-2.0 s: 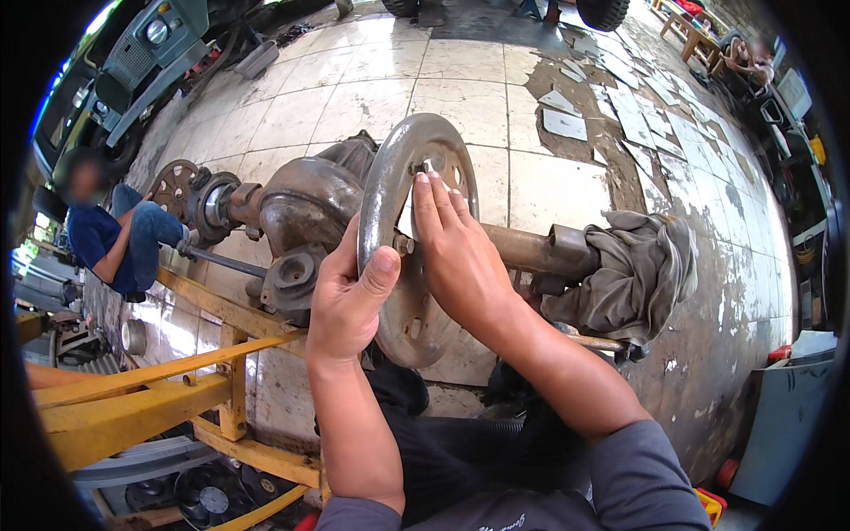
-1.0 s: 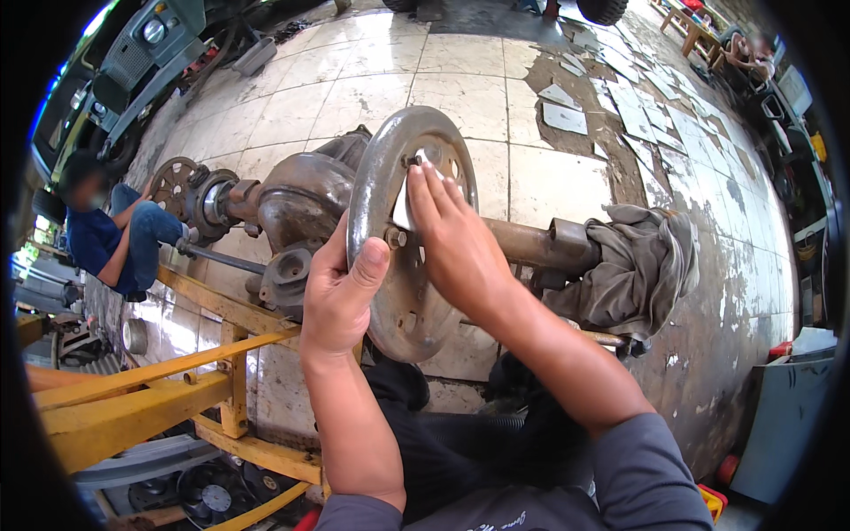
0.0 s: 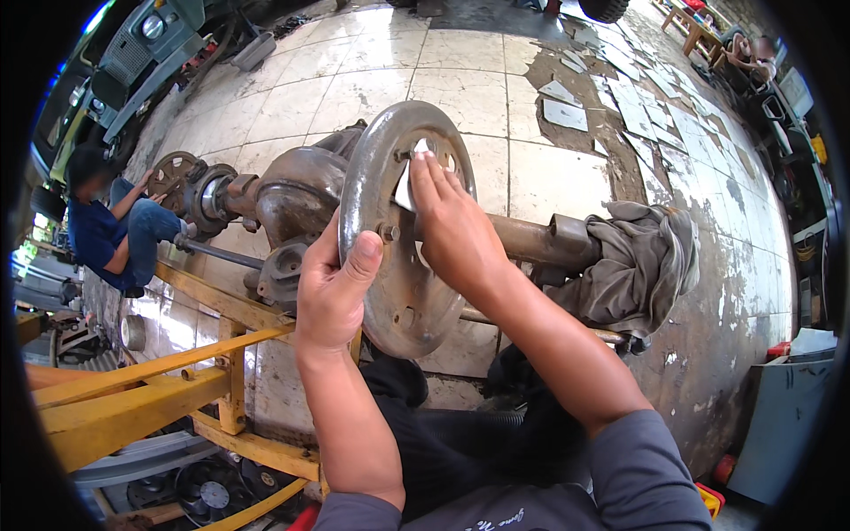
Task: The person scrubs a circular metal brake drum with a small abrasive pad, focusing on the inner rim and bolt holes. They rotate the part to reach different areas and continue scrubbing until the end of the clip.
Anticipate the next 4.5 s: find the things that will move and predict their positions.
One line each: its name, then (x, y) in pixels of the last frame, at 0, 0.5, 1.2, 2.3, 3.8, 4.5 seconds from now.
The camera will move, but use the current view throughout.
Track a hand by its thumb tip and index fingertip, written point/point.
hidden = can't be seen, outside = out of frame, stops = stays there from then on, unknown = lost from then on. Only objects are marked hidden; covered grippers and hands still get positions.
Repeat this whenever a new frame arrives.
folded red and white abrasive pad: (409, 181) (432, 173) (412, 190) (405, 107) (377, 172) (390, 151)
left hand: (372, 229)/(377, 193) (354, 230)/(367, 199) (347, 229)/(360, 203) (416, 271)/(397, 189) (412, 265)/(410, 182) (415, 255)/(399, 173)
right hand: (430, 211)/(421, 157) (453, 207)/(440, 158) (432, 232)/(409, 176) (448, 118)/(389, 96) (435, 172)/(362, 162) (443, 168)/(367, 153)

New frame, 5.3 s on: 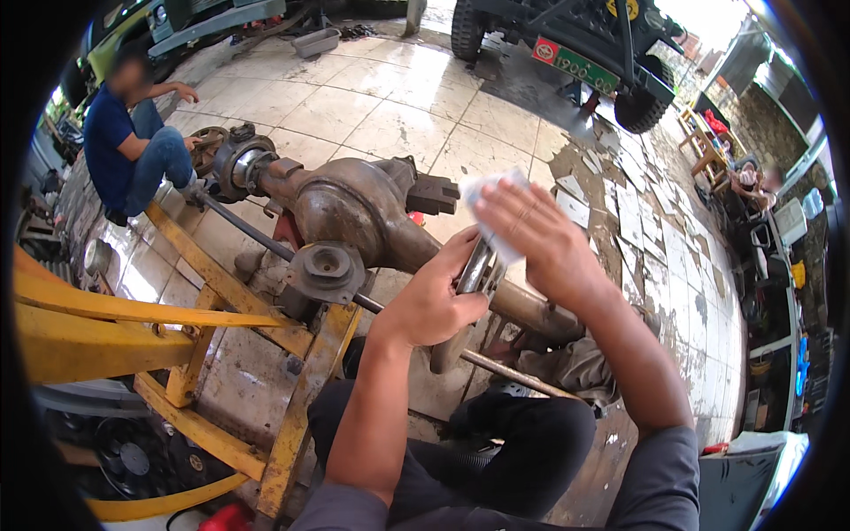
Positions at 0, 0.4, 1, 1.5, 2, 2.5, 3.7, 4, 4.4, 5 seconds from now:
round metal brake drum plate: (473, 279) (537, 292) (531, 302) (528, 284) (518, 289) (514, 295) (513, 282) (510, 295) (514, 289) (509, 284)
folded red and white abrasive pad: (491, 210) (559, 220) (563, 244) (581, 203) (552, 232) (546, 235) (563, 191) (535, 233) (535, 216) (545, 231)
left hand: (479, 296)/(498, 231) (523, 324)/(555, 263) (523, 331)/(556, 267) (515, 321)/(552, 256) (511, 320)/(544, 257) (512, 323)/(544, 258) (508, 316)/(539, 252) (512, 321)/(542, 256) (510, 318)/(540, 257) (506, 314)/(536, 247)
right hand: (532, 233)/(485, 195) (573, 252)/(553, 202) (574, 273)/(562, 225) (597, 251)/(585, 190) (565, 270)/(553, 215) (558, 270)/(545, 219) (574, 235)/(568, 168) (551, 277)/(530, 221) (554, 262)/(535, 209) (565, 268)/(540, 217)

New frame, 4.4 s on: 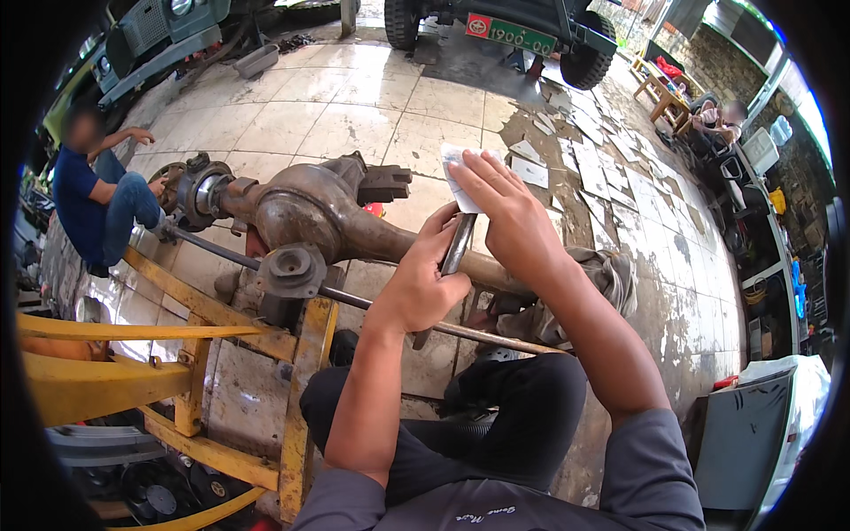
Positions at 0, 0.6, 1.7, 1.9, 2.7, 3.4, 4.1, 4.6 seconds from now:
round metal brake drum plate: (457, 248) (450, 245) (452, 248) (458, 240) (450, 247) (438, 243) (432, 242) (424, 238)
folded red and white abrasive pad: (464, 177) (476, 188) (468, 185) (495, 153) (452, 205) (421, 193) (427, 193) (426, 171)
left hand: (458, 277)/(477, 215) (452, 274)/(471, 206) (452, 280)/(469, 215) (454, 279)/(474, 212) (443, 274)/(457, 216) (425, 272)/(430, 205) (418, 272)/(424, 206) (415, 273)/(420, 207)
right hand: (493, 217)/(460, 169) (505, 220)/(467, 176) (491, 215)/(461, 171) (505, 187)/(493, 140) (469, 240)/(444, 199) (443, 221)/(418, 179) (441, 226)/(413, 190) (440, 210)/(413, 164)

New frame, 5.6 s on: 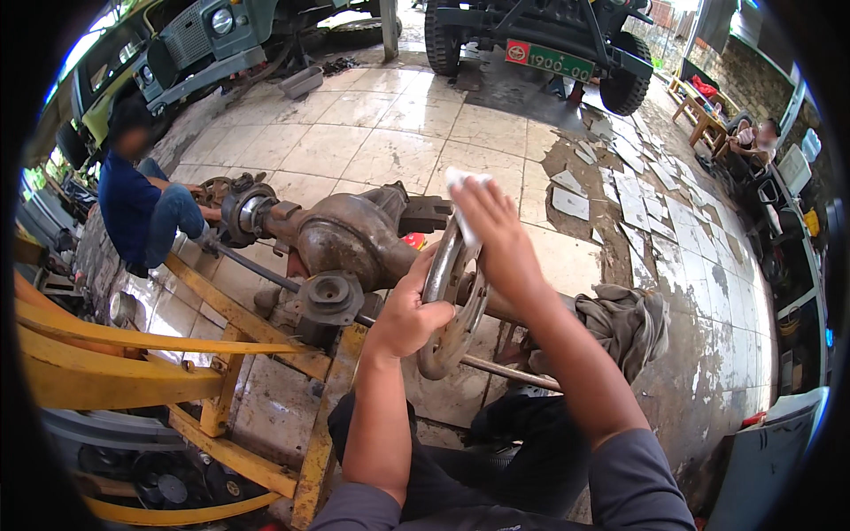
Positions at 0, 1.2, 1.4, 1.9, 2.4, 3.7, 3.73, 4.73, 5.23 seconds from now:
folded red and white abrasive pad: (465, 202) (498, 192) (463, 232) (504, 200) hidden (479, 226) (477, 225) (496, 243) (479, 233)
left hand: (446, 307)/(452, 245) (436, 302)/(448, 241) (448, 312)/(462, 247) (441, 306)/(457, 242) (436, 307)/(454, 243) (450, 318)/(472, 261) (451, 318)/(473, 261) (466, 310)/(488, 251) (467, 313)/(491, 253)
right hand: (489, 234)/(456, 188) (510, 223)/(486, 176) (497, 259)/(461, 219) (515, 233)/(500, 182) (526, 235)/(519, 183) (512, 257)/(470, 217) (510, 258)/(470, 217) (516, 276)/(480, 230) (507, 267)/(470, 224)

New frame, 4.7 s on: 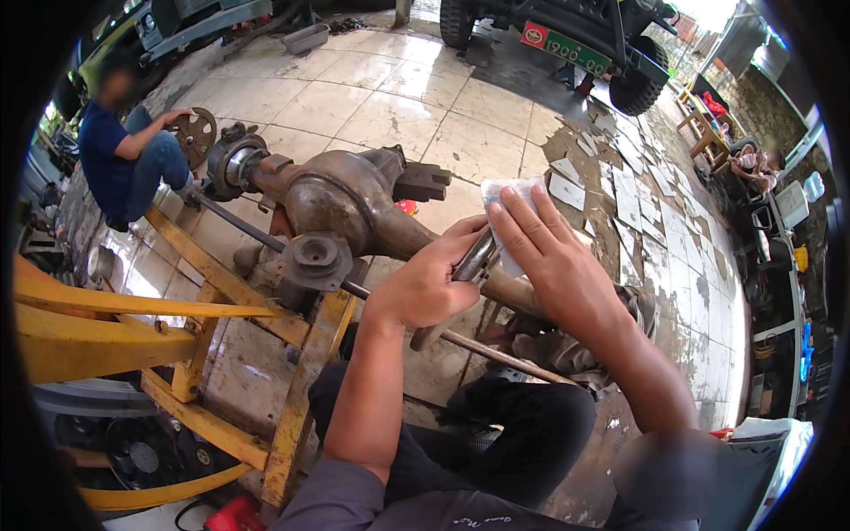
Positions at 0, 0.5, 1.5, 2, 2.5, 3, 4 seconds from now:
folded red and white abrasive pad: (510, 218) (493, 204) (509, 187) (502, 169) (513, 198) (494, 203) (507, 175)
left hand: (470, 285)/(499, 225) (470, 288)/(501, 228) (461, 279)/(488, 217) (456, 282)/(480, 219) (447, 225)/(469, 208) (436, 223)/(457, 206) (433, 225)/(459, 208)
right hand: (526, 256)/(496, 201) (517, 245)/(485, 194) (545, 237)/(516, 176) (528, 211)/(507, 157) (475, 236)/(497, 186) (466, 231)/(484, 183) (477, 217)/(493, 173)

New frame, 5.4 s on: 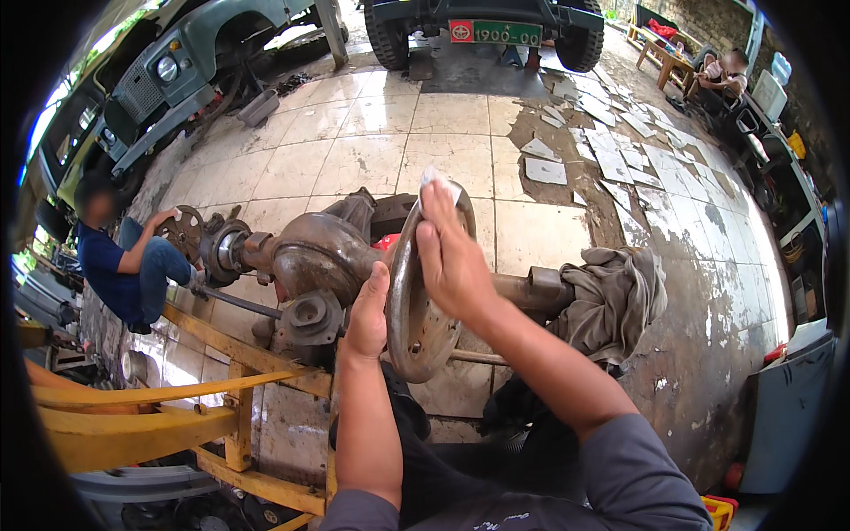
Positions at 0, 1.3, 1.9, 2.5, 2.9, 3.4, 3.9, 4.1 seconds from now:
folded red and white abrasive pad: (440, 190) (419, 222) (472, 221) (422, 239) (423, 263) (434, 264) (422, 262) (427, 241)
left hand: (375, 260)/(409, 239) (366, 262)/(398, 243) (369, 260)/(403, 244) (351, 261)/(392, 248) (361, 262)/(400, 247) (385, 261)/(413, 236) (368, 263)/(397, 241) (365, 263)/(398, 244)
right hand: (423, 237)/(430, 193) (401, 275)/(404, 230) (473, 245)/(463, 214) (419, 257)/(417, 243) (422, 241)/(419, 244) (435, 224)/(428, 238) (421, 222)/(418, 240) (424, 214)/(420, 229)

